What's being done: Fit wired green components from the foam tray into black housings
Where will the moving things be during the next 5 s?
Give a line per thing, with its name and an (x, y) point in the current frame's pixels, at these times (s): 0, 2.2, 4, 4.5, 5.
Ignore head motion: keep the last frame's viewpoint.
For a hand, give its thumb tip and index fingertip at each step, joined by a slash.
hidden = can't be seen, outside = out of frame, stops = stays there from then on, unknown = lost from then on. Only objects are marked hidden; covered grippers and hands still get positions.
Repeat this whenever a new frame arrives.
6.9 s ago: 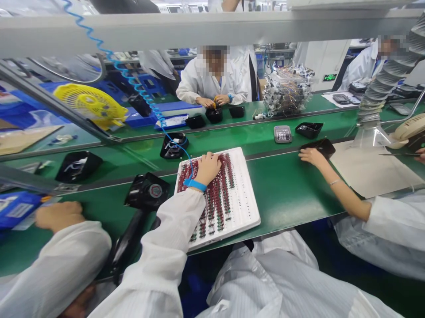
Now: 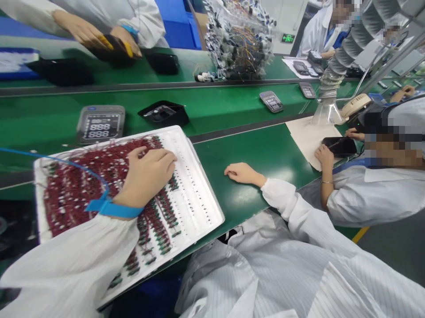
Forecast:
right hand: (229, 174)/(225, 177) (223, 147)/(217, 149) (224, 138)/(217, 140) stops

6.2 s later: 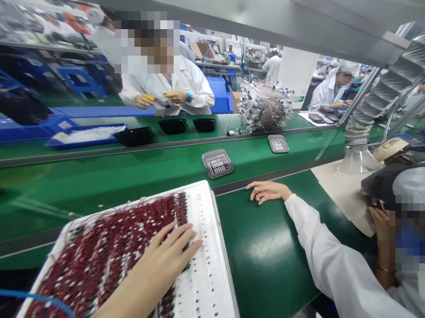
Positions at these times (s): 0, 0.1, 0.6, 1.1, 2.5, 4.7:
left hand: (178, 245)/(198, 245) (179, 245)/(198, 245) (183, 245)/(199, 244) (177, 246)/(198, 246) (194, 242)/(201, 239) (187, 232)/(201, 223)
right hand: (254, 190)/(246, 189) (253, 190)/(246, 189) (254, 190)/(246, 189) (253, 190)/(246, 189) (256, 189)/(253, 186) (260, 185)/(256, 183)

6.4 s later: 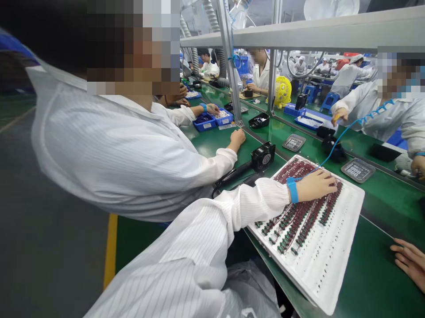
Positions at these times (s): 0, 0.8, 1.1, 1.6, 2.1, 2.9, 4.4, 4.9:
left hand: (329, 189)/(333, 190) (323, 189)/(331, 189) (321, 189)/(328, 189) (320, 189)/(325, 190) (325, 189)/(326, 191) (327, 187)/(328, 189) (329, 215)/(332, 218) (321, 226)/(336, 232)

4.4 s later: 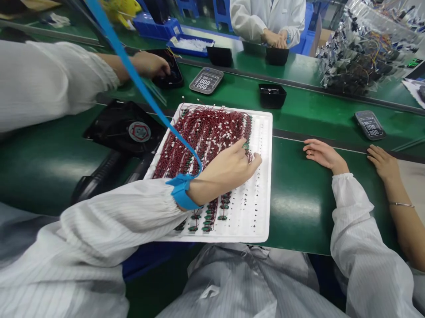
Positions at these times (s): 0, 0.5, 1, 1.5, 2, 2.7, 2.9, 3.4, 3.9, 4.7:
small green circuit board with red wires: (247, 148) (245, 152) hidden hidden hidden (250, 149) (251, 152) (250, 151) (243, 152) (250, 178)
left hand: (245, 158)/(253, 158) (244, 172)/(261, 167) (241, 156)/(257, 148) (226, 138)/(236, 149) (227, 134)/(231, 150) (227, 137)/(227, 157) (226, 142)/(228, 164) (220, 142)/(224, 161) (211, 139)/(221, 154) (240, 148)/(246, 162)
right hand: (307, 146)/(304, 142) (308, 146)/(305, 142) (309, 145)/(305, 142) (308, 145)/(305, 142) (308, 145)/(303, 143) (305, 146)/(303, 143) (304, 147)/(303, 143) (288, 145)/(281, 141) (259, 163)/(245, 167) (243, 189)/(235, 163)

